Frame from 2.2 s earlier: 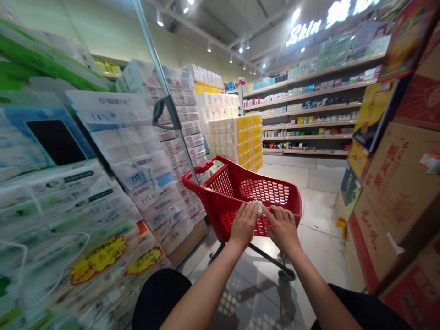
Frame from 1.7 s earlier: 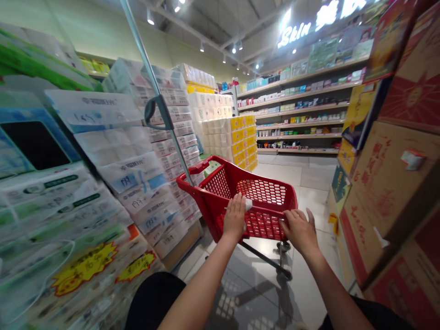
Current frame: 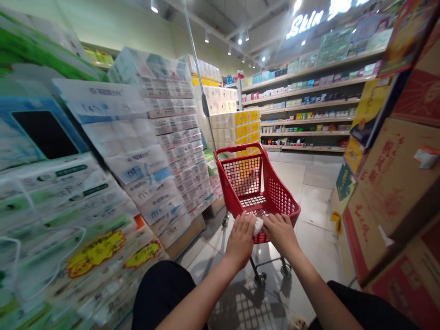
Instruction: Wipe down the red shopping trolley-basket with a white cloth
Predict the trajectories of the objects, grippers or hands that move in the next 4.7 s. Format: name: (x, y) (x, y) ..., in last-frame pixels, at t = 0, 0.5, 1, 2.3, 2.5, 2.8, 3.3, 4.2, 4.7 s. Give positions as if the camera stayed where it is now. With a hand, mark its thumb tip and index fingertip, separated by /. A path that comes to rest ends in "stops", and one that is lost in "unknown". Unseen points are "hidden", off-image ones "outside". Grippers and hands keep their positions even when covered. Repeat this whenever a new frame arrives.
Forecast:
white cloth: (257, 225) (241, 227) (261, 228) (243, 225) (241, 226) (276, 219) (250, 224) (281, 221) (289, 219)
left hand: (250, 232)/(256, 216) (244, 215)/(244, 206) (265, 216)/(261, 205) (247, 223)/(246, 203) (246, 224)/(248, 206) (254, 231)/(251, 217) (252, 227)/(251, 220) (253, 232)/(249, 220) (255, 231)/(249, 220)
right hand: (263, 225)/(264, 224) (265, 227)/(260, 216) (269, 221)/(265, 207) (255, 230)/(248, 216) (253, 233)/(245, 220) (282, 221)/(275, 212) (253, 230)/(249, 219) (281, 218)/(279, 212) (290, 217)/(288, 206)

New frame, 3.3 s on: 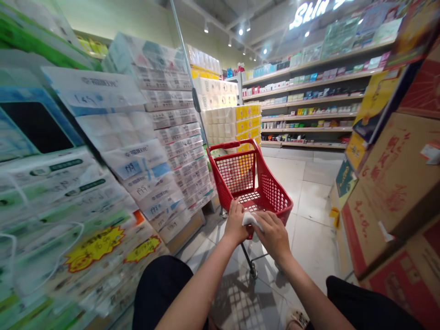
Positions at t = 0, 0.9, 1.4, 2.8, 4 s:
white cloth: (250, 220) (282, 217) (291, 214) (271, 217) (294, 211)
left hand: (252, 222)/(252, 215) (254, 227)/(249, 216) (256, 226)/(249, 215) (252, 224)/(250, 201) (260, 209)/(259, 198)
right hand: (254, 226)/(250, 214) (282, 214)/(280, 208) (292, 213)/(289, 202) (277, 222)/(267, 209) (299, 214)/(291, 203)

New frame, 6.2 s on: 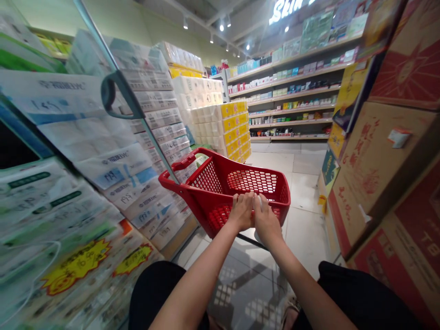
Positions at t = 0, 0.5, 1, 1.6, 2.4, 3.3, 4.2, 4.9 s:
white cloth: (258, 204) (281, 207) (276, 233) (267, 242) (268, 230) (272, 236) (246, 224) (251, 228)
left hand: (255, 215)/(256, 195) (254, 214)/(255, 201) (252, 214)/(251, 204) (232, 198)/(228, 205) (255, 220)/(244, 221) (240, 226)/(240, 218) (234, 227)/(230, 209) (219, 217)/(218, 212)
right hand: (262, 215)/(256, 195) (286, 210)/(279, 196) (274, 213)/(265, 199) (261, 219)/(253, 212) (265, 208)/(260, 202) (269, 215)/(261, 204) (248, 229)/(241, 217) (247, 215)/(238, 208)

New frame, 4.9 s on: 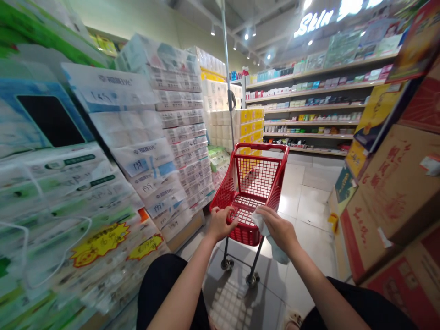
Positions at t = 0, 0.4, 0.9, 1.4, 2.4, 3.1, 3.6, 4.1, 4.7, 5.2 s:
red shopping trolley: (250, 192) (246, 193) (244, 198) (243, 200) (240, 203) (236, 202) (236, 201) (236, 202) (241, 204) (244, 204)
white cloth: (268, 234) (265, 254) (252, 243) (253, 245) (235, 252) (234, 262) (246, 244) (253, 237) (244, 238) (276, 220)
left hand: (236, 218)/(235, 214) (239, 216)/(239, 206) (242, 230)/(234, 221) (230, 234)/(225, 222) (225, 235)/(225, 218) (224, 238)/(223, 223) (222, 236)/(219, 226) (220, 238)/(218, 230) (218, 233)/(222, 215) (222, 227)/(227, 214)
right hand: (265, 221)/(256, 213) (248, 229)/(238, 221) (246, 225)/(238, 215) (246, 221)/(239, 212) (232, 238)/(223, 228) (222, 241)/(219, 234) (238, 222)/(235, 216) (248, 221)/(237, 211) (245, 225)/(235, 209) (279, 214)/(267, 195)

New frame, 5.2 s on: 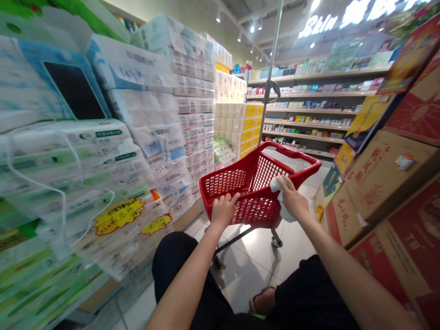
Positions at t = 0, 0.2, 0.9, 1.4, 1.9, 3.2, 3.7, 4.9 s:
red shopping trolley: (255, 186) (257, 186) (258, 186) (259, 186) (259, 185) (264, 184) (260, 185) (256, 185)
white cloth: (282, 200) (269, 212) (259, 216) (271, 210) (278, 208) (254, 233) (268, 222) (281, 232)
left hand: (235, 205)/(239, 194) (235, 205)/(239, 195) (237, 208)/(238, 194) (241, 208)/(240, 195) (243, 209)/(241, 192) (241, 211)/(239, 196) (251, 212)/(244, 197) (249, 218)/(251, 206)
right hand: (285, 195)/(276, 180) (273, 201)/(262, 187) (259, 206)/(249, 192) (272, 199)/(265, 186) (277, 199)/(268, 185) (254, 215)/(244, 200) (265, 207)/(257, 195) (278, 221)/(271, 204)

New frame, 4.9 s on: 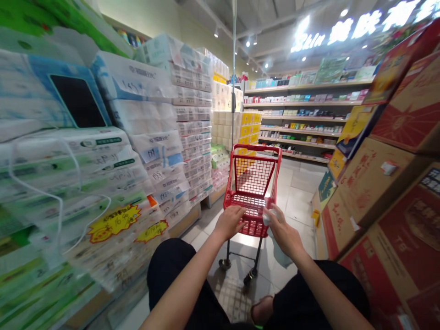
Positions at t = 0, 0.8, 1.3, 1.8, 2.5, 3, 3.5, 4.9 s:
white cloth: (276, 237) (258, 219) (264, 220) (283, 220) (255, 232) (263, 233) (249, 242) (280, 226)
left hand: (244, 223)/(246, 211) (246, 225)/(252, 213) (249, 228)/(253, 217) (246, 229)/(252, 218) (251, 222)/(256, 212) (249, 214)/(249, 212) (251, 218)/(244, 213) (239, 228)/(239, 217)
right hand: (273, 225)/(266, 209) (267, 223)/(259, 212) (273, 224)/(265, 210) (289, 219)/(281, 207) (260, 227)/(267, 207) (265, 229)/(264, 214) (267, 238)/(259, 217) (306, 213)/(300, 209)

